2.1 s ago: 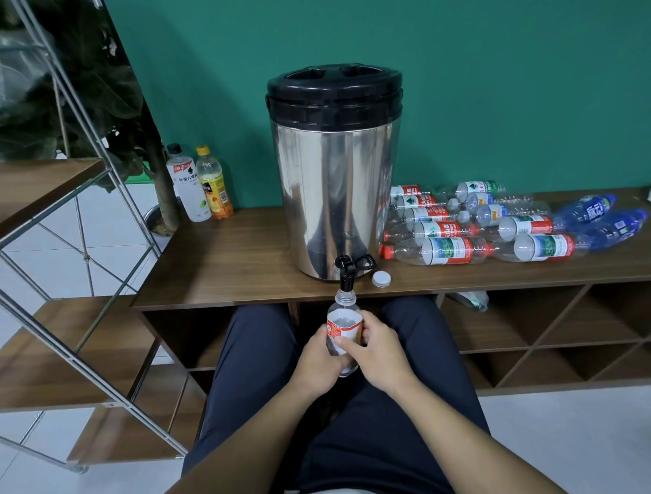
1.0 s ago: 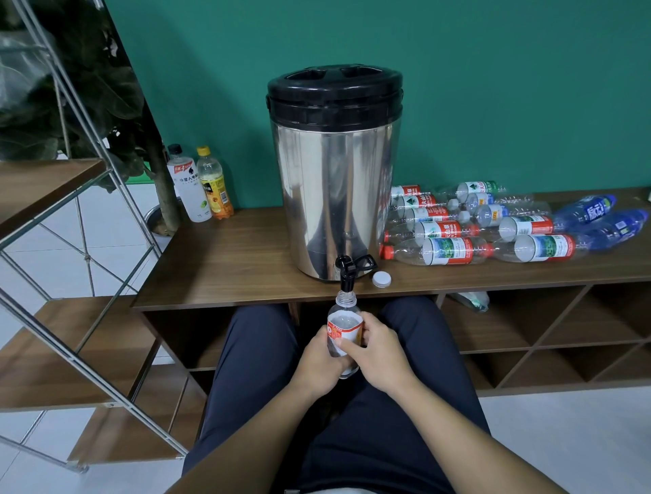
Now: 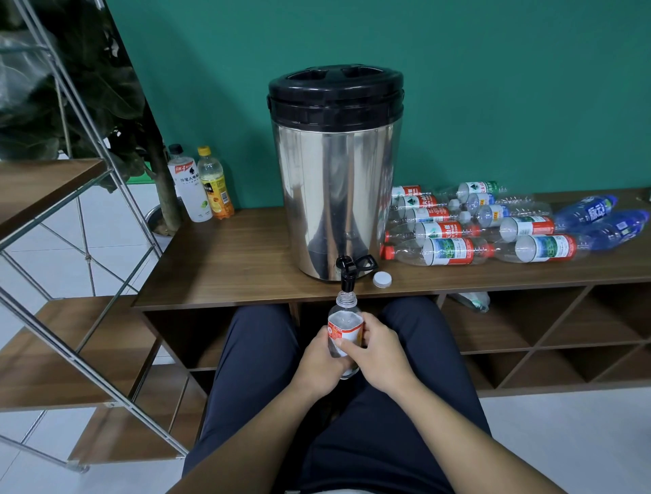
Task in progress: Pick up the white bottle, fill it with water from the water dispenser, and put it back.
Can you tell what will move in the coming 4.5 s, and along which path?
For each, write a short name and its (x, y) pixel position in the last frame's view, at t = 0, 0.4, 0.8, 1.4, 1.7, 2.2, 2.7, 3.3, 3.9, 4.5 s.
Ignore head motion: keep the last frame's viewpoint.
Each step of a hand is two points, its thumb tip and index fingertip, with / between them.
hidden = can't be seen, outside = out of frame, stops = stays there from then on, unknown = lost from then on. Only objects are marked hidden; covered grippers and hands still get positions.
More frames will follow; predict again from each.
white bottle cap: (382, 279) (382, 279) (382, 279) (382, 279) (382, 279) (382, 279) (382, 279) (382, 279) (381, 278) (369, 285)
black dispenser tap handle: (364, 264) (364, 264) (364, 264) (364, 264) (364, 264) (364, 264) (364, 264) (360, 252) (347, 259) (347, 259)
left hand: (352, 361)/(351, 332) (353, 361)/(351, 331) (351, 362)/(350, 333) (354, 361)/(351, 333) (353, 360)/(352, 333) (354, 356)/(351, 330) (365, 341)/(354, 324) (364, 340)/(351, 324) (363, 344)/(351, 327) (366, 350)/(354, 332)
right hand: (338, 344)/(346, 324) (338, 344)/(346, 322) (339, 344)/(346, 323) (339, 343)/(346, 322) (339, 343)/(347, 324) (339, 342)/(346, 319) (356, 299)/(360, 288) (353, 256)/(357, 267) (376, 286)/(381, 269) (367, 286)/(373, 288)

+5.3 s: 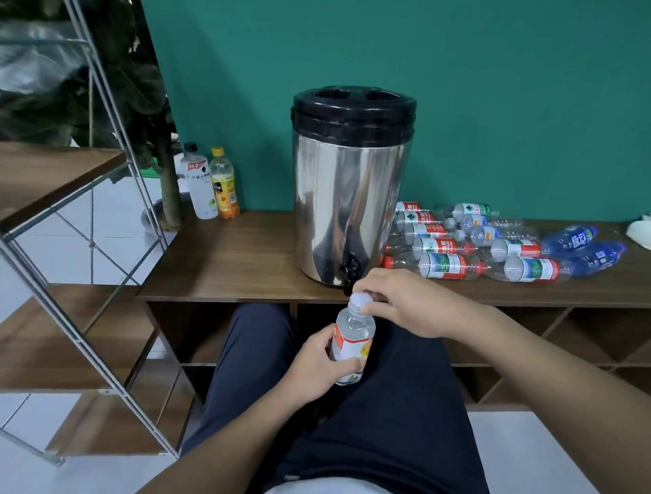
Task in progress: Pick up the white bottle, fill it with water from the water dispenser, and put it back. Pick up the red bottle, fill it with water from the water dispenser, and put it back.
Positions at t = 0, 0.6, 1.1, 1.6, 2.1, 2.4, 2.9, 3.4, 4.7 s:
white-labeled plastic bottle: (352, 342) (308, 325) (254, 278) (227, 246) (217, 244) stops
white bottle cap: (360, 301) (311, 284) (246, 238) (216, 206) (210, 212) stops
red-labeled clear bottle: (440, 266) (440, 266) (440, 266) (440, 266) (440, 266) (440, 266) (440, 266) (440, 266) (402, 315)
red bottle cap: (388, 262) (388, 262) (388, 262) (388, 262) (388, 262) (388, 262) (388, 262) (388, 262) (420, 252)
left hand: (360, 362)/(357, 339) (320, 342)/(311, 316) (269, 289)/(256, 268) (246, 249)/(227, 235) (240, 254)/(218, 237) (228, 262)/(205, 252) (369, 292)/(374, 306) (418, 283)/(420, 287) (422, 291)/(414, 292)
right hand: (364, 308)/(365, 310) (293, 291)/(332, 283) (251, 248)/(254, 248) (216, 209)/(219, 212) (219, 220)/(219, 207) (245, 248)/(235, 233) (398, 260)/(385, 254) (437, 274)/(444, 243) (422, 252)/(432, 275)

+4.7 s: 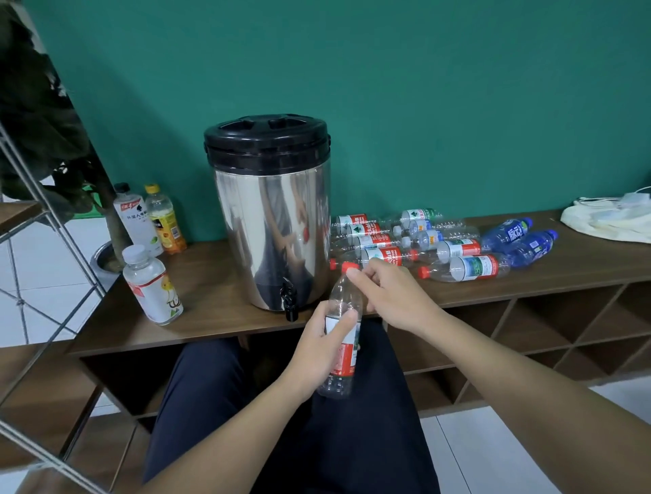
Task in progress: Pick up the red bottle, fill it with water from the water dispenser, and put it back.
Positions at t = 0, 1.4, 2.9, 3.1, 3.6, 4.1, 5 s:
black dispenser tap handle: (287, 291) (287, 291) (297, 286) (305, 294) stops
red-labeled clear bottle: (342, 334) (302, 372) (294, 364) stops
red bottle cap: (350, 269) (344, 296) hidden hidden (341, 306) stops
left hand: (354, 308)/(350, 310) (318, 383)/(311, 348) (310, 376)/(296, 352) (311, 375)/(297, 352) (308, 372)/(297, 344) (301, 383)/(294, 354) (298, 384)/(296, 357)
right hand: (350, 269)/(365, 290) (341, 302)/(342, 299) (310, 271)/(294, 284) (315, 286)/(301, 294) (282, 360)/(290, 339) (278, 367)/(292, 344) (289, 371)/(296, 342)

